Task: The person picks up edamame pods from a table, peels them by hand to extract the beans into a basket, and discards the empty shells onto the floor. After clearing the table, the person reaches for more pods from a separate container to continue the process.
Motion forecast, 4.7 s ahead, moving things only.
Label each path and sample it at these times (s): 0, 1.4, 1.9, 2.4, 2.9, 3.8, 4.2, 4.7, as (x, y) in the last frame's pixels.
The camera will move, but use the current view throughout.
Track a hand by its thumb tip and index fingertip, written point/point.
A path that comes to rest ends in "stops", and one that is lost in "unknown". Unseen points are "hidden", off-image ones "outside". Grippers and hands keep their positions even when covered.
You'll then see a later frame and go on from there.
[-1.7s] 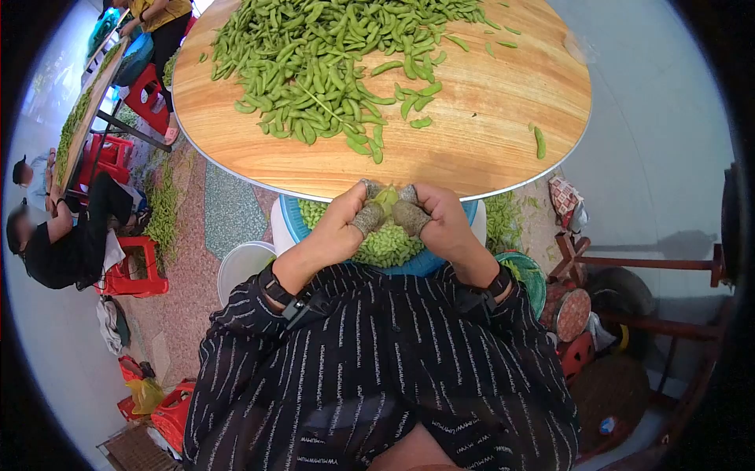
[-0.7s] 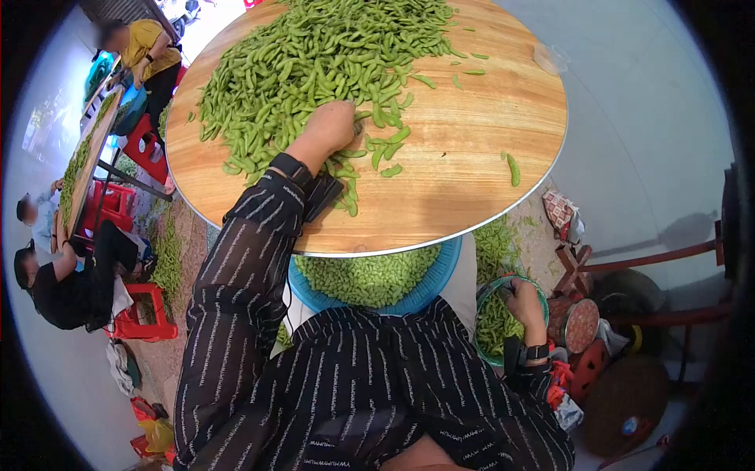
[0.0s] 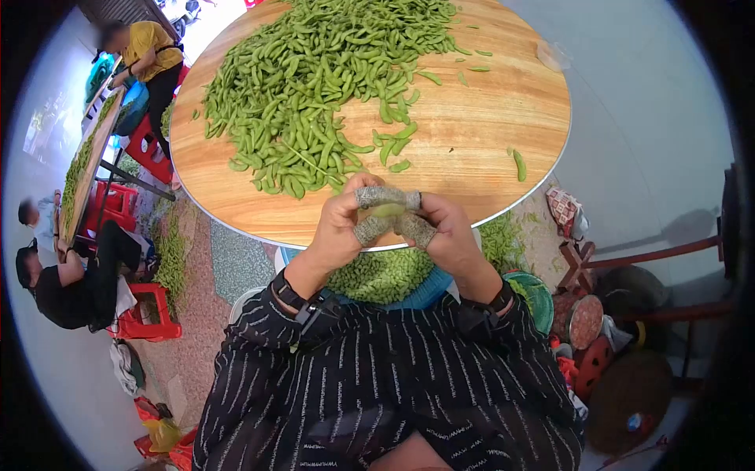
handful of edamame pods: (387, 211) (395, 225) (387, 235) (386, 235) (382, 243) hidden hidden hidden
handful of edamame pods: hidden hidden hidden hidden hidden hidden (379, 115) (391, 188)
left hand: (394, 222)/(398, 203) (371, 253)/(372, 243) (360, 219)/(383, 234) (397, 243)/(394, 236) (382, 252)/(386, 239) (391, 109)/(375, 108) (377, 124)/(369, 119) (378, 195)/(380, 201)
right hand: (399, 224)/(391, 202) (400, 237)/(394, 232) (397, 243)/(392, 238) (396, 251)/(394, 244) (391, 254)/(392, 249) (516, 282)/(517, 279) (491, 241)/(487, 240) (407, 204)/(392, 186)

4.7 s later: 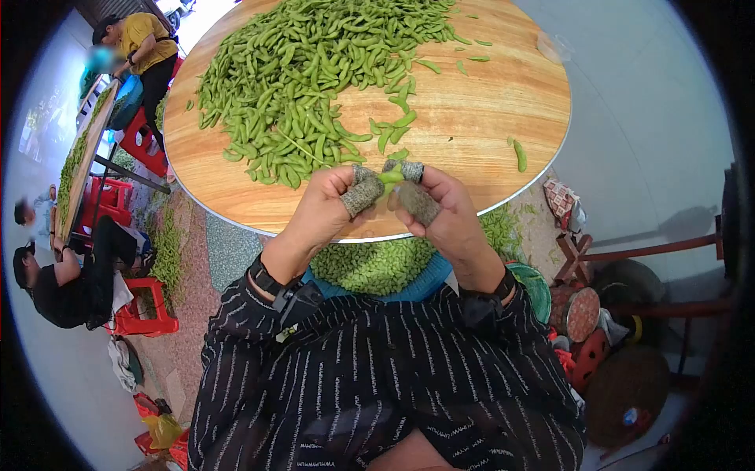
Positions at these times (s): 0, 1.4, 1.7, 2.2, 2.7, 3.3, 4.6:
handful of edamame pods: (390, 177) (382, 215) (382, 212) (380, 215) (381, 217) (377, 222) (383, 220)
left hand: (376, 184)/(379, 190) (377, 226)/(378, 205) (370, 236)/(364, 216) (370, 238)/(367, 223) (370, 243)/(374, 220) (371, 238)/(377, 225) (376, 244)/(367, 226)
right hand: (407, 194)/(392, 174) (399, 223)/(389, 204) (399, 228)/(394, 206) (401, 222)/(391, 227) (395, 227)/(386, 218) (389, 233)/(380, 225) (392, 232)/(384, 231)

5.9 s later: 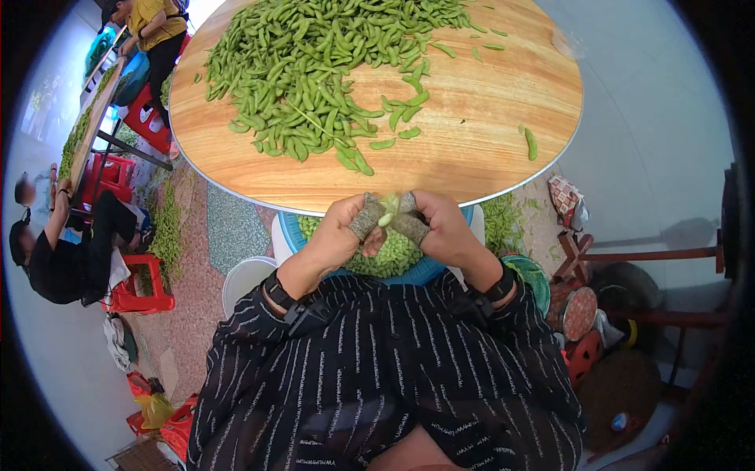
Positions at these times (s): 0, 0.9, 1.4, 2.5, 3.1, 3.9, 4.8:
handful of edamame pods: (388, 211) (376, 241) hidden hidden hidden hidden hidden
handful of edamame pods: hidden hidden hidden (383, 141) (386, 153) (389, 151) (394, 152)
left hand: (381, 212)/(384, 218) (375, 239)/(383, 230) (367, 218)/(366, 205) (371, 136)/(369, 145) (374, 150)/(372, 151) (389, 178)/(381, 162) (385, 191)/(374, 157)
right hand: (400, 230)/(404, 218) (397, 255)/(393, 241) (522, 264)/(525, 255) (403, 165)/(390, 150) (398, 163)/(390, 156) (405, 158)/(403, 155) (404, 164)/(399, 159)

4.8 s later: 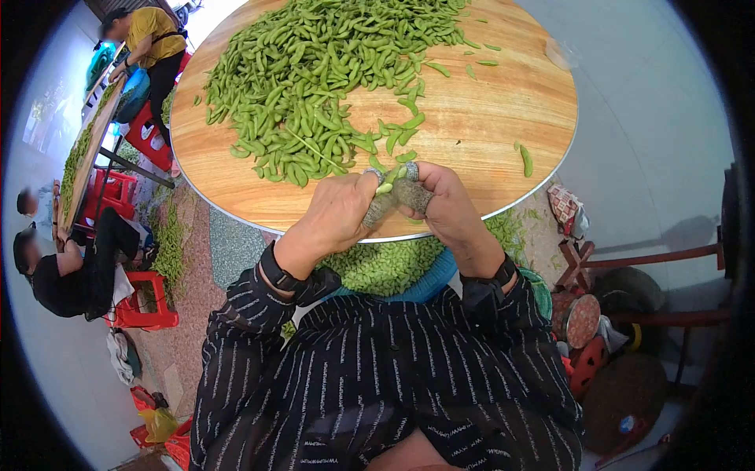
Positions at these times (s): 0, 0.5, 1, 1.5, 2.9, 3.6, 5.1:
handful of edamame pods: (390, 180) (383, 193) (387, 188) (381, 216) hidden hidden hidden
left hand: (382, 217)/(371, 185) (366, 177)/(378, 210) (374, 220)/(366, 197) (372, 201)/(373, 212) (424, 195)/(415, 186) (416, 225)/(414, 210) (336, 170)/(333, 163)
right hand: (399, 192)/(395, 187) (392, 198)/(391, 193) (399, 201)/(394, 196) (393, 221)/(386, 210) (529, 289)/(528, 276) (489, 260)/(487, 255) (517, 272)/(520, 268)

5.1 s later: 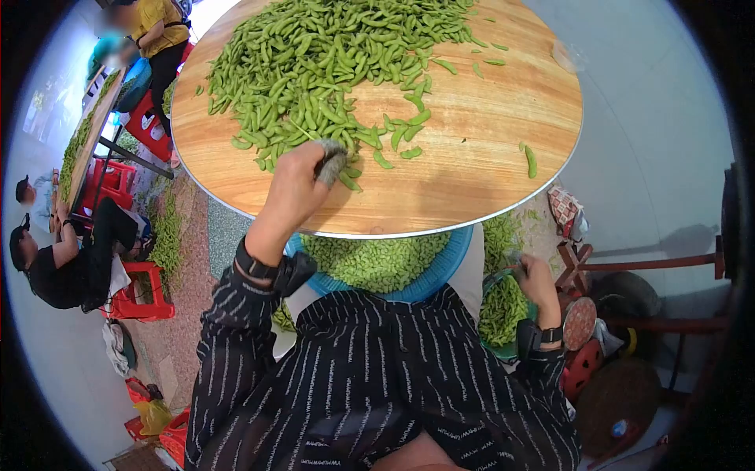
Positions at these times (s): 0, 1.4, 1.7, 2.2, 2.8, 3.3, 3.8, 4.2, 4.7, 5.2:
handful of edamame pods: hidden (402, 206) (401, 201) (406, 207) (407, 206) (398, 213) (394, 227) (402, 217) (399, 218) (398, 222)
left hand: (342, 164)/(338, 157) (391, 196)/(397, 220) (391, 228)/(387, 209) (374, 240)/(380, 218) (383, 232)/(389, 210) (380, 209)/(392, 217) (394, 215)/(390, 204) (389, 214)/(380, 200) (379, 239)/(392, 215) (375, 244)/(389, 219)
right hand: (517, 272)/(521, 268) (420, 207)/(418, 186) (420, 220)/(411, 218) (417, 223)/(410, 220) (417, 221)/(409, 214) (412, 221)/(404, 219) (404, 227)/(402, 224) (421, 225)/(410, 218) (414, 230)/(407, 229) (410, 230)/(405, 229)

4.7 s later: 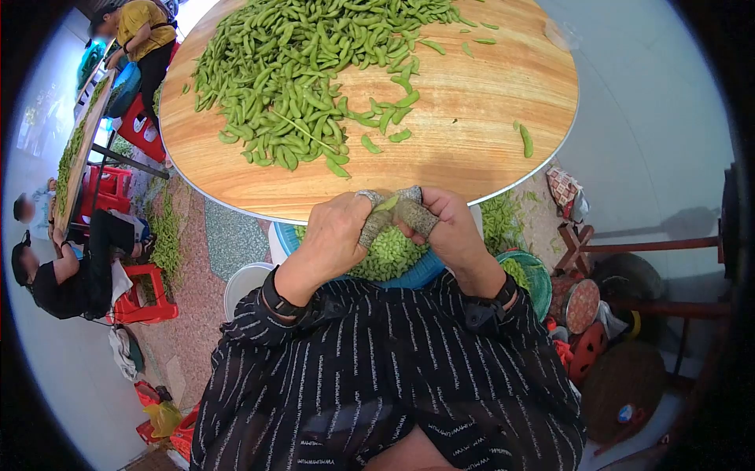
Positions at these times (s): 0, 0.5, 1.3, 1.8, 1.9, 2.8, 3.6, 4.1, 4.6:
handful of edamame pods: (387, 204) (387, 208) (387, 209) (379, 218) (376, 220) (378, 224) hidden hidden hidden
left hand: (368, 226)/(380, 201) (364, 232)/(377, 205) (385, 222)/(384, 217) (377, 225)/(374, 215) (369, 217)/(371, 216) (374, 228)/(376, 221) (343, 257)/(369, 244) (305, 105)/(318, 94) (332, 126)/(334, 106)
right hand: (403, 215)/(395, 215) (399, 215)/(393, 215) (405, 228)/(397, 223) (402, 226)/(397, 220) (393, 227)/(393, 224) (388, 227)/(385, 226) (491, 247)/(495, 241) (504, 275)/(508, 270) (434, 235)/(418, 219)

